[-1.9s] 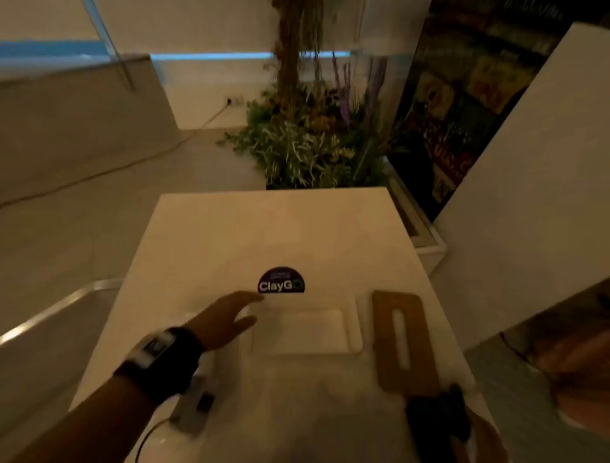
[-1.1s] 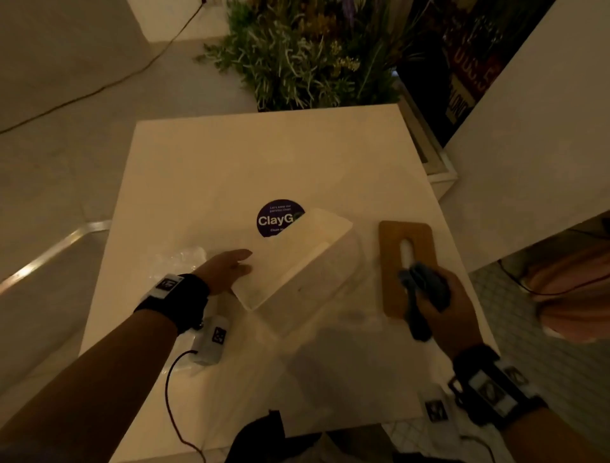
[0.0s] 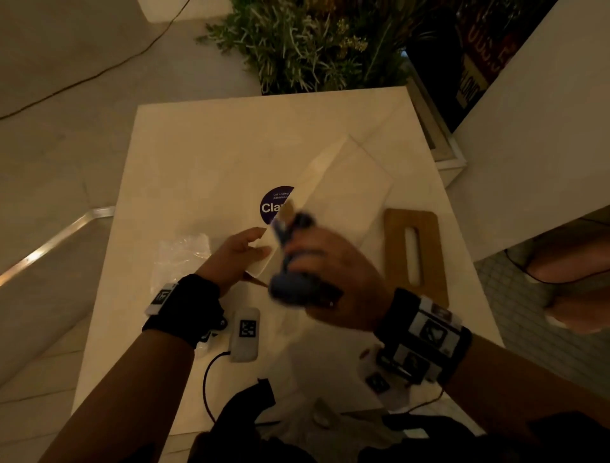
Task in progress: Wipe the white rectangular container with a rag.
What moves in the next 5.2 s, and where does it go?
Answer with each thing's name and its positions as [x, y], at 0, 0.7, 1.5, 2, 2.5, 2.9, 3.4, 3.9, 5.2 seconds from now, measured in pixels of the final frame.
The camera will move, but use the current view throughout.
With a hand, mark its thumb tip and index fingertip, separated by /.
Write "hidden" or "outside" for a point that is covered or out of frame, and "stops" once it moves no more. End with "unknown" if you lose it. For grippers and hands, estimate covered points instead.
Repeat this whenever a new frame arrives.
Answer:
white rectangular container: [327, 205] [303, 221] [310, 190] [317, 190] [328, 193] [327, 226] [320, 234] [295, 203] [313, 225]
blue rag: [297, 272] [338, 204] [290, 233] [294, 255] [350, 245] [346, 233] [405, 223] [378, 242] [408, 213]
left hand: [270, 254]/[281, 239] [270, 240]/[279, 231] [284, 233]/[293, 236] [284, 232]/[285, 229] [284, 236]/[291, 228] [278, 247]/[286, 239] [261, 219]/[258, 206] [272, 213]/[272, 215] [291, 243]/[295, 224]
right hand: [290, 283]/[289, 262] [328, 216]/[328, 200] [292, 231]/[289, 213] [282, 257]/[281, 246] [341, 242]/[334, 219] [332, 237]/[335, 210] [399, 193]/[386, 187] [367, 227]/[375, 213] [403, 198]/[400, 176]

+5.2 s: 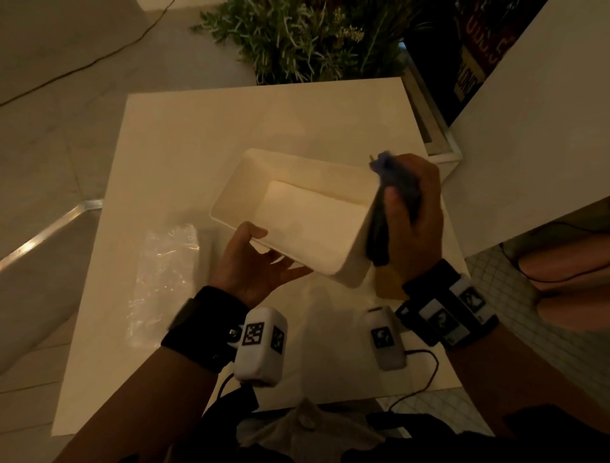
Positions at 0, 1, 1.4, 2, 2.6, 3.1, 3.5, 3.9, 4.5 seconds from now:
white rectangular container: [297, 216] [305, 262] [297, 214] [330, 219] [321, 185] [318, 195] [311, 215] [301, 229] [302, 229]
blue rag: [390, 202] [358, 238] [386, 236] [346, 235] [305, 233] [304, 240] [395, 234] [368, 242] [400, 255]
left hand: [273, 233]/[281, 214] [267, 245]/[290, 245] [271, 225]/[246, 208] [257, 217]/[269, 198] [287, 187]/[307, 210] [274, 215]/[302, 221] [244, 218]/[259, 204] [246, 220]/[246, 200] [243, 228]/[231, 216]
right hand: [385, 187]/[383, 164] [344, 226]/[331, 211] [375, 218]/[378, 208] [403, 157]/[376, 162] [294, 245]/[293, 228] [301, 250]/[300, 228] [399, 177]/[380, 192] [359, 225]/[362, 217] [394, 234]/[399, 227]

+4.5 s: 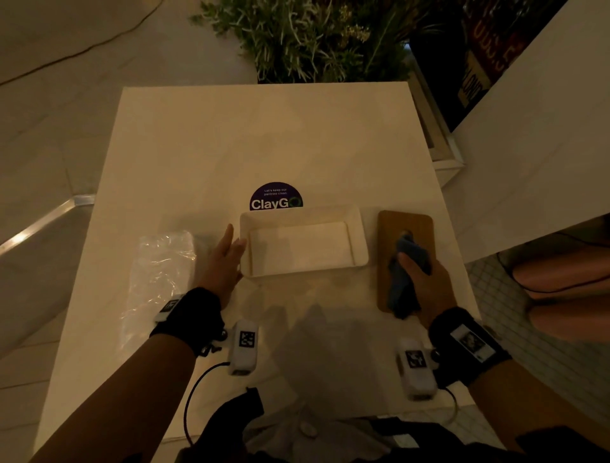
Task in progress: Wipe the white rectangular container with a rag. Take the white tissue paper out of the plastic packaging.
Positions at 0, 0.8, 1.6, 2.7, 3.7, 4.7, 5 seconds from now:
blue rag: [408, 275] [430, 336] [406, 343] stops
clear plastic packaging: [160, 282] [160, 282] [150, 296] [165, 297] [147, 300] [119, 295] [119, 295]
white tissue stack: hidden hidden hidden [173, 296] [170, 294] [144, 291] [149, 292]
left hand: [243, 238]/[230, 224] [138, 298]/[127, 279] [197, 296]/[184, 262] [151, 277]/[156, 276] [154, 285]/[149, 279] [138, 299]/[148, 268] [149, 289]/[146, 256]
right hand: [400, 250]/[404, 242] [420, 334]/[424, 320] [209, 287]/[202, 279] [205, 277]/[204, 282] [190, 293]/[189, 283] [165, 275]/[198, 255] [152, 287]/[182, 262]

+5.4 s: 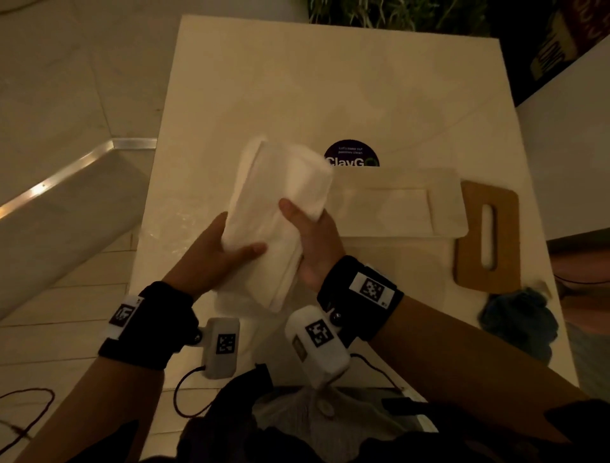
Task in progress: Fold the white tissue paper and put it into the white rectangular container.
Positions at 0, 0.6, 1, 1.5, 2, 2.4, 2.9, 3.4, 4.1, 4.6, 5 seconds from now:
white tissue stack: [274, 220] [403, 193] [390, 205] [384, 207] [392, 209] stops
white tissue stack: hidden [301, 193] [301, 193] [301, 193] [301, 193] [265, 240] [253, 241] [253, 242] [250, 249] [241, 246] [250, 244]
left hand: [264, 238]/[253, 212] [357, 178]/[348, 160] [344, 193]/[349, 175] [353, 230]/[362, 214] [315, 202]/[324, 200] [256, 251]/[258, 244] [242, 229]/[219, 218] [246, 229]/[234, 214] [245, 234]/[241, 210] [234, 213]/[237, 203] [227, 206]/[232, 206]
right hand: [276, 204]/[281, 198] [454, 190]/[455, 186] [420, 211]/[431, 201] [409, 231]/[399, 200] [418, 184]/[414, 178] [273, 263]/[264, 257] [277, 235]/[280, 216] [274, 231]/[291, 206] [266, 239]/[283, 209] [247, 240]/[274, 205] [243, 225]/[249, 211]

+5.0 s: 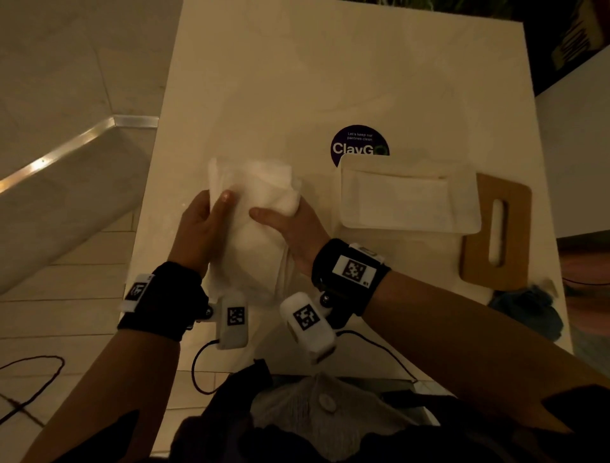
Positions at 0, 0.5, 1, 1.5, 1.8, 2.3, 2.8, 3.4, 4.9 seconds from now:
white rectangular container: [408, 195] [408, 195] [408, 195] [415, 210] [433, 203] [414, 204] stops
white tissue stack: [253, 229] [287, 181] [430, 183] [429, 202] [459, 195] [425, 209] [420, 209] [423, 205] [423, 205]
white tissue stack: hidden [269, 208] [269, 208] [269, 208] [269, 208] [269, 208] [269, 208] [269, 208] [254, 239]
left hand: [230, 189]/[235, 190] [240, 205]/[234, 181] [371, 166]/[357, 144] [364, 183]/[373, 170] [389, 196]/[401, 165] [386, 234]/[396, 186] [378, 234]/[385, 188] [250, 211]/[263, 202] [252, 228]/[253, 212]
right hand: [246, 210]/[253, 196] [309, 162]/[310, 148] [462, 188]/[469, 175] [444, 207]/[456, 184] [469, 194]/[477, 156] [433, 243]/[419, 196] [432, 240]/[419, 193] [415, 178]/[408, 164] [258, 230]/[258, 209]

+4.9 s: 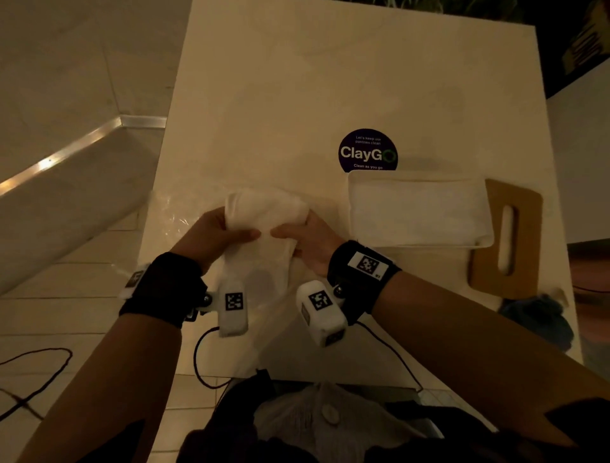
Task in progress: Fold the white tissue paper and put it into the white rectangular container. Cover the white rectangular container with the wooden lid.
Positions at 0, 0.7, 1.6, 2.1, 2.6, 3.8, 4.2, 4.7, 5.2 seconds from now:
white tissue stack: [261, 243] [319, 218] [420, 207] [422, 209] [419, 209] [422, 206] [426, 207] [431, 207] [431, 209]
slotted wooden lid: [507, 239] [507, 239] [507, 239] [507, 239] [507, 239] [507, 239] [507, 239] [515, 238] [508, 174]
left hand: [259, 233]/[260, 216] [293, 239]/[291, 221] [381, 183]/[376, 164] [379, 207]/[375, 178] [384, 196]/[373, 176] [399, 234]/[402, 194] [418, 220]/[421, 191] [436, 193]/[437, 199] [434, 192]/[436, 196]
right hand: [266, 236]/[265, 214] [362, 193]/[359, 171] [467, 200]/[479, 179] [475, 202]/[479, 197] [471, 191]/[472, 184] [460, 216]/[455, 202] [479, 186]/[474, 185] [509, 193]/[515, 179] [502, 212]/[521, 174]

